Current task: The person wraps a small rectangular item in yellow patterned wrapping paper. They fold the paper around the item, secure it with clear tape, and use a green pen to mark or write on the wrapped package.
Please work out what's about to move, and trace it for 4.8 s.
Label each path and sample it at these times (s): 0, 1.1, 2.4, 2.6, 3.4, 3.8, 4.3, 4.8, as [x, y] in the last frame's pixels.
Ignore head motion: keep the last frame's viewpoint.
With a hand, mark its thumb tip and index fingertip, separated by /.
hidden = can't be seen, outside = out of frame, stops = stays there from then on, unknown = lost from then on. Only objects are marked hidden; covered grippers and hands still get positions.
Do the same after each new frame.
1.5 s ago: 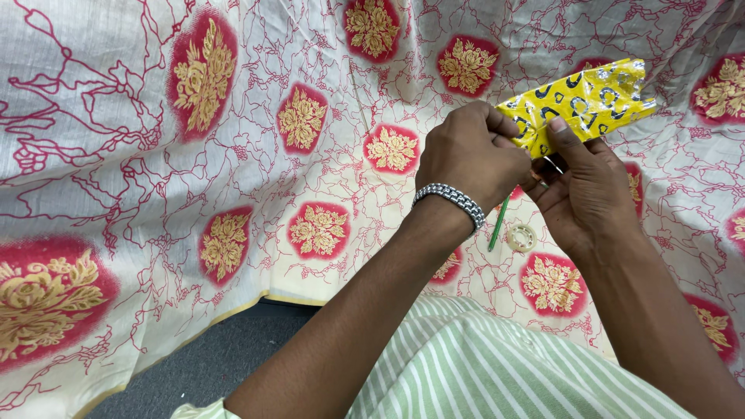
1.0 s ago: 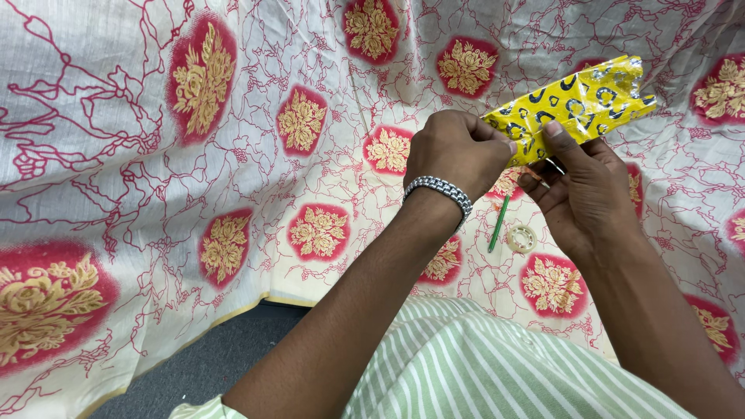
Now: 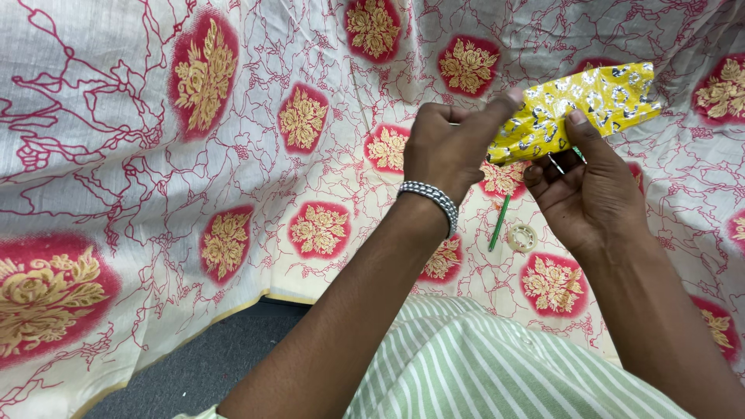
yellow patterned wrapped package: [566, 112] [560, 115] [566, 113] [567, 111] [539, 121] [538, 125] [525, 144] [510, 157]
left hand: [508, 112]/[474, 133] [518, 124]/[527, 99] [581, 122]/[531, 94] [562, 117]/[536, 108] [514, 114]/[500, 116] [510, 110]/[499, 112] [499, 115]/[480, 107] [498, 115]/[479, 114]
right hand: [578, 117]/[565, 119] [540, 142]/[571, 112] [551, 132]/[575, 129] [545, 148]/[575, 128] [532, 148]/[556, 128] [533, 151]/[559, 127] [529, 158]/[596, 102] [516, 165]/[522, 132]

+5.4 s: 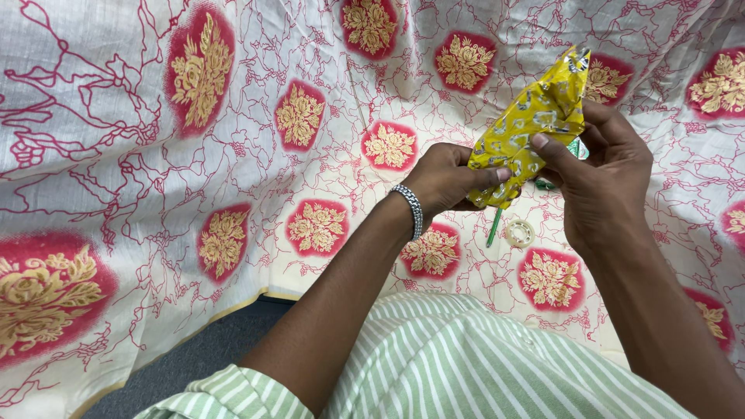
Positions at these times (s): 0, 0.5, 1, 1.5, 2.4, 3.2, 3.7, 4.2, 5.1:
yellow patterned wrapped package: [530, 128] [527, 134] [523, 141] [528, 135] [509, 109] [536, 108] [518, 117] [480, 165] [463, 207]
left hand: [506, 175]/[498, 177] [504, 169]/[494, 172] [500, 151]/[483, 144] [499, 142]/[477, 128] [494, 141]/[488, 109] [498, 150]/[489, 125] [490, 154]/[481, 142] [451, 182]/[446, 182] [447, 206]/[454, 184]
right hand: [538, 145]/[560, 110] [539, 140]/[554, 110] [541, 138]/[541, 124] [545, 134]/[550, 119] [514, 161]/[511, 169] [526, 143]/[539, 109] [521, 151]/[517, 134] [490, 188]/[484, 173] [471, 222]/[476, 205]

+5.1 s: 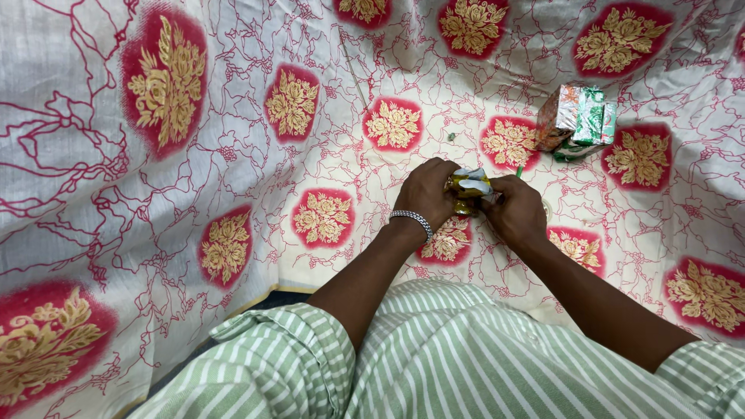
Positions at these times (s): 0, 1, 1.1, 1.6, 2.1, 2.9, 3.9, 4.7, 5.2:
left hand: [451, 191]/[457, 167] [447, 191]/[440, 166] [441, 190]/[432, 174] [441, 187]/[439, 171] [444, 188]/[443, 174] [445, 189]/[453, 174] [445, 191]/[442, 170] stops
right hand: [477, 204]/[482, 186] [482, 195]/[481, 178] [482, 195]/[488, 181] [476, 195]/[490, 175] [486, 199]/[469, 181] [481, 199]/[486, 168] [479, 180]/[483, 169] [471, 182]/[477, 173] [486, 202]/[498, 171]

